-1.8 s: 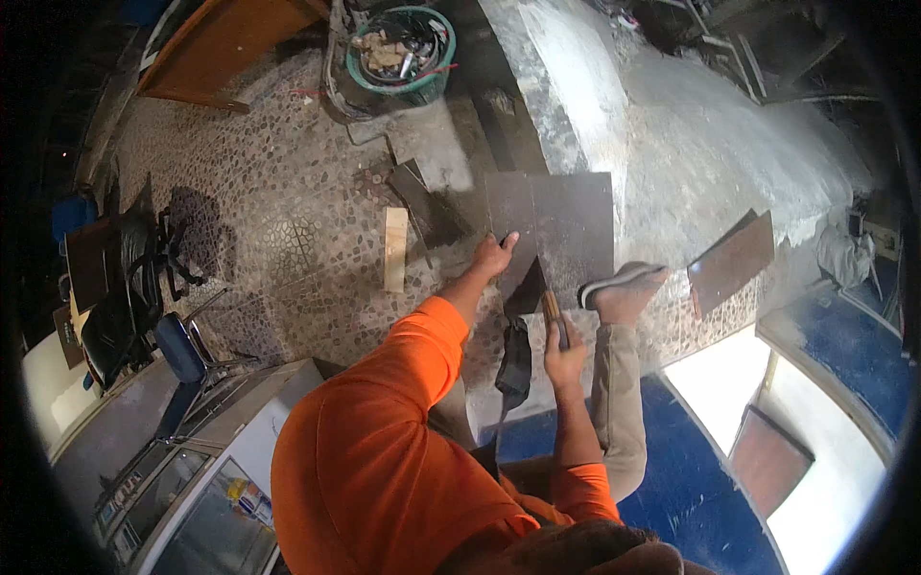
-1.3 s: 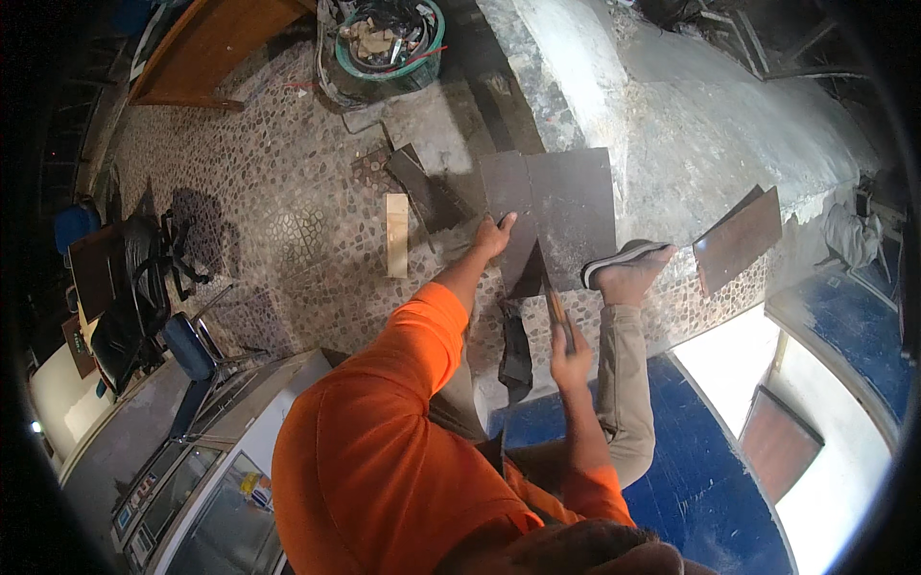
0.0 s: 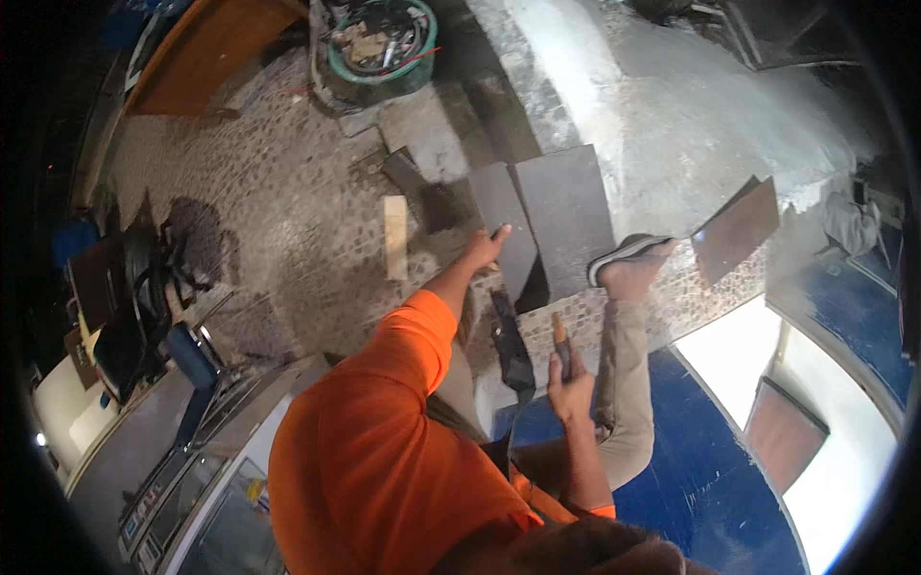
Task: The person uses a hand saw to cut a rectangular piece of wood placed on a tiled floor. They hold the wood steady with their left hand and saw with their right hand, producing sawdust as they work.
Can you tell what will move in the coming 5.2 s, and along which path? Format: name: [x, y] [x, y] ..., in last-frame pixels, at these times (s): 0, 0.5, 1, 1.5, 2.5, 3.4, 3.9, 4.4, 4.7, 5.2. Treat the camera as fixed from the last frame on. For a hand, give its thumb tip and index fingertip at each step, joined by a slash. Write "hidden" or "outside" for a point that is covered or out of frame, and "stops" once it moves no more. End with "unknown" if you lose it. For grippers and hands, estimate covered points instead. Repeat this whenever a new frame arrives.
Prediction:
hand saw: [557, 325] [549, 297] [553, 298] [567, 342] [554, 282] [564, 347] [530, 287] [592, 267] [577, 285] [561, 284]
wide dark brown wooden board: [561, 223] [553, 204] [558, 203] [563, 205] [570, 204] [569, 205] [569, 205] [569, 213] [545, 235] [537, 237]
narrow dark brown wood strip: hidden hidden hidden [504, 201] [505, 200] [481, 209] [433, 202] stops
left hand: [505, 219]/[485, 230] [498, 223]/[490, 242] [503, 216]/[491, 236] [504, 215]/[492, 234] [496, 214]/[501, 242] [474, 222]/[491, 246] [434, 215]/[434, 232] [545, 221]/[535, 211] [520, 242]/[515, 227] [502, 228]/[514, 226]
right hand: [558, 355]/[570, 339] [552, 324]/[566, 309] [557, 334]/[570, 318] [578, 380]/[588, 366] [554, 306]/[565, 293] [574, 388]/[586, 372] [549, 330]/[557, 318] [605, 359]/[614, 339] [590, 361]/[604, 340] [579, 352]/[592, 331]

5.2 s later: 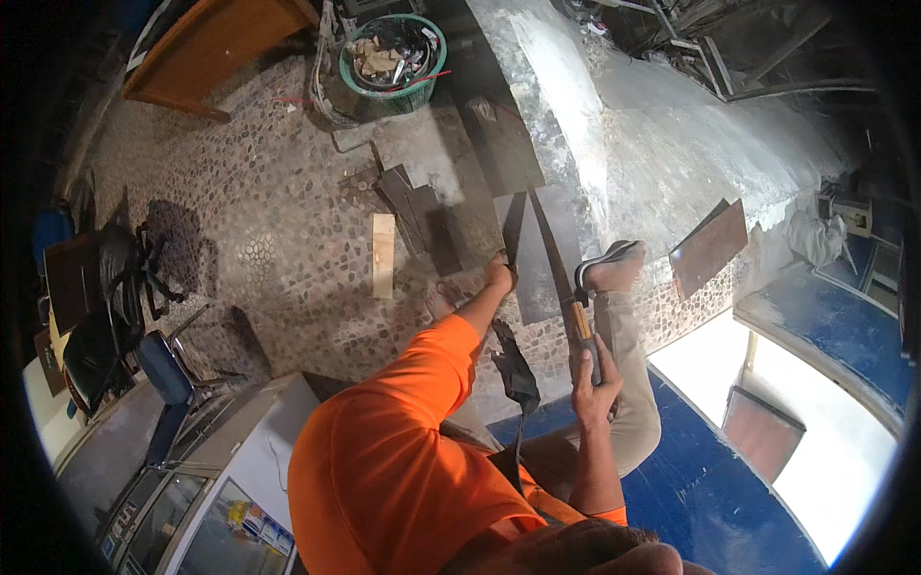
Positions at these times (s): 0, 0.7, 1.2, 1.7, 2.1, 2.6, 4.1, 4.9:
hand saw: [567, 292] [577, 281] [585, 274] [587, 273] [580, 289] [578, 281] [571, 259] [552, 205]
wide dark brown wooden board: [535, 254] [553, 244] [554, 233] [555, 225] [557, 229] [556, 232] [542, 227] [548, 225]
left hand: [494, 249]/[503, 247] [523, 263]/[515, 250] [522, 229]/[497, 224] [520, 193]/[510, 195] [515, 191]/[506, 191] stops
right hand: [586, 351]/[595, 334] [595, 340]/[601, 324] [614, 345]/[622, 326] [619, 347]/[627, 327] [607, 350]/[612, 329] [588, 323]/[598, 299] [604, 307]/[607, 289] [578, 253]/[582, 241]

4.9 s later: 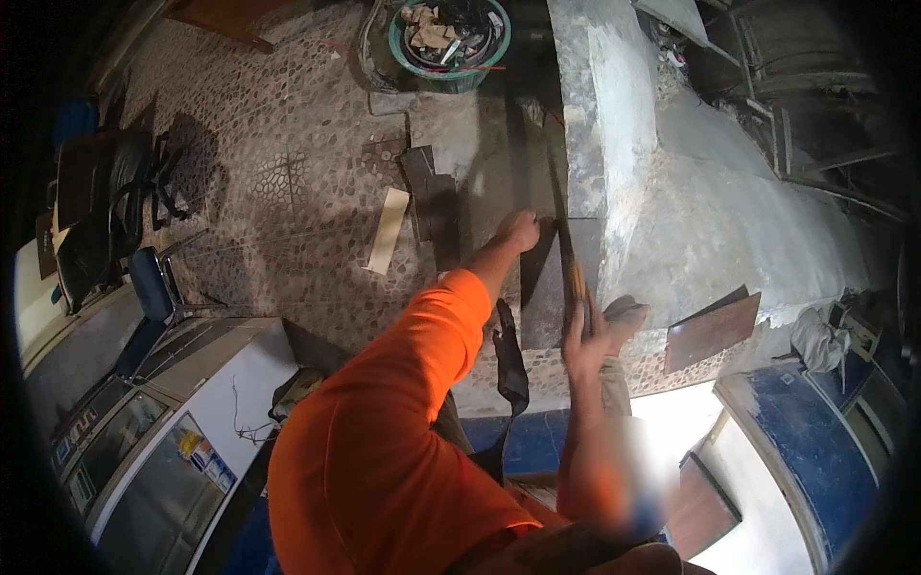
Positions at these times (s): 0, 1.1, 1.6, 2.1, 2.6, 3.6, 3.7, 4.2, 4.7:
hand saw: [571, 259] [564, 293] [571, 292] [574, 283] [570, 276] [573, 291] [576, 341] [576, 345] [570, 331]
right hand: [579, 319]/[588, 306] [587, 352]/[596, 334] [585, 351]/[594, 335] [581, 339]/[591, 325] [581, 335]/[589, 321] [584, 346]/[593, 330] [589, 404]/[596, 388] [590, 401]/[597, 384] [585, 393]/[595, 376]

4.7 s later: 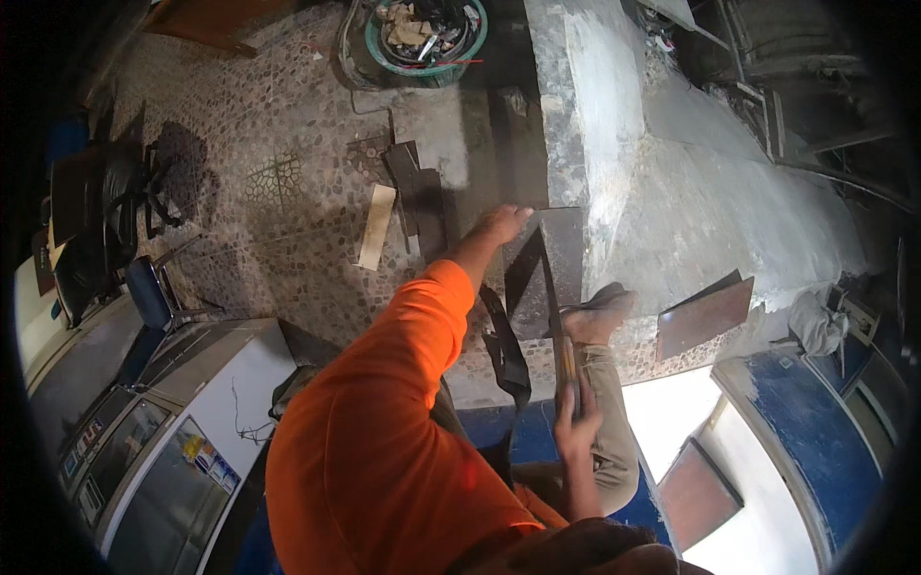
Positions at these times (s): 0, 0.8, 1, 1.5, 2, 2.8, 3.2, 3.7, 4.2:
hand saw: [560, 323] [566, 281] [564, 334] [565, 339] [563, 299] stops
right hand: [574, 387]/[585, 370] [568, 320]/[574, 308] [569, 383]/[580, 367] [570, 392]/[579, 377] [563, 326]/[575, 313] [554, 331]/[573, 315] [561, 333]/[578, 318] [565, 330]/[580, 316] [569, 326]/[581, 313]

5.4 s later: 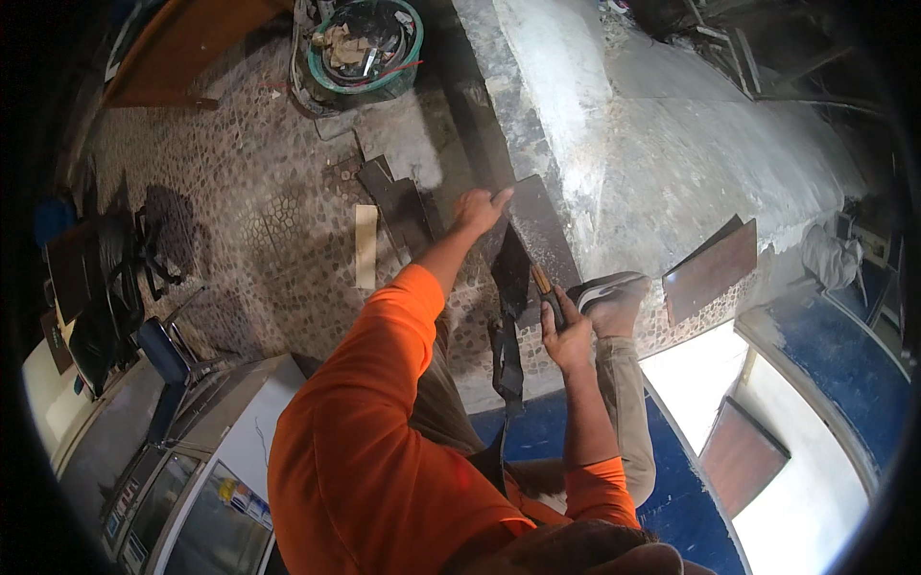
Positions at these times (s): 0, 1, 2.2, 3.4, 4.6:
hand saw: [540, 277] [544, 293] [540, 300] [552, 327] [578, 381]
right hand: [545, 304]/[557, 286] [551, 332]/[563, 311] [546, 334]/[559, 313] [561, 376]/[575, 354] [586, 422]/[597, 400]

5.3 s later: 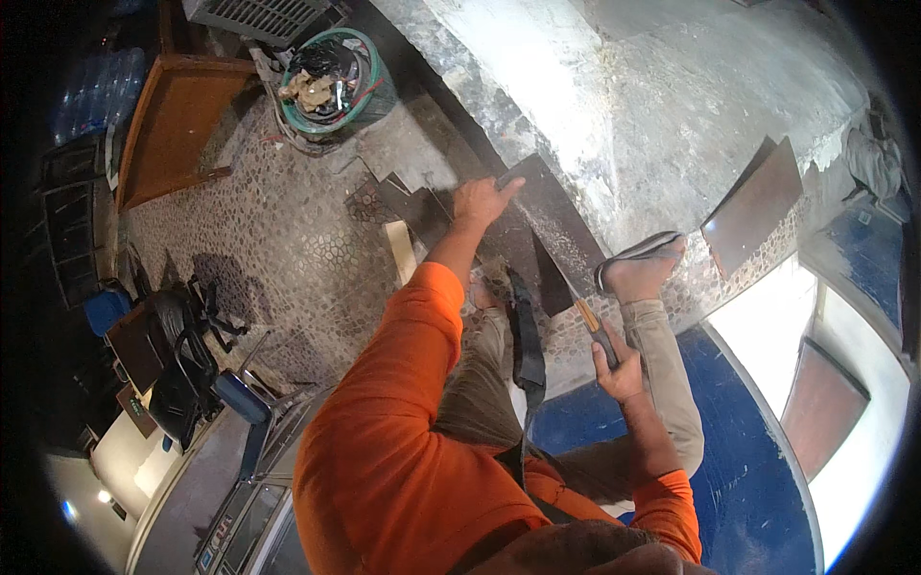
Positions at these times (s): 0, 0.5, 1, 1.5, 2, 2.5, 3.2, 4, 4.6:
hand saw: [580, 303] [613, 366] [615, 367] [586, 321] [585, 314] [619, 379] [623, 384] [597, 350] [591, 331]
right hand: [597, 348]/[608, 321] [621, 413]/[636, 385] [622, 418]/[637, 390] [595, 359]/[607, 334] [593, 352]/[604, 327] [625, 428]/[639, 402] [630, 438]/[645, 409] [606, 405]/[624, 376] [594, 373]/[609, 348]

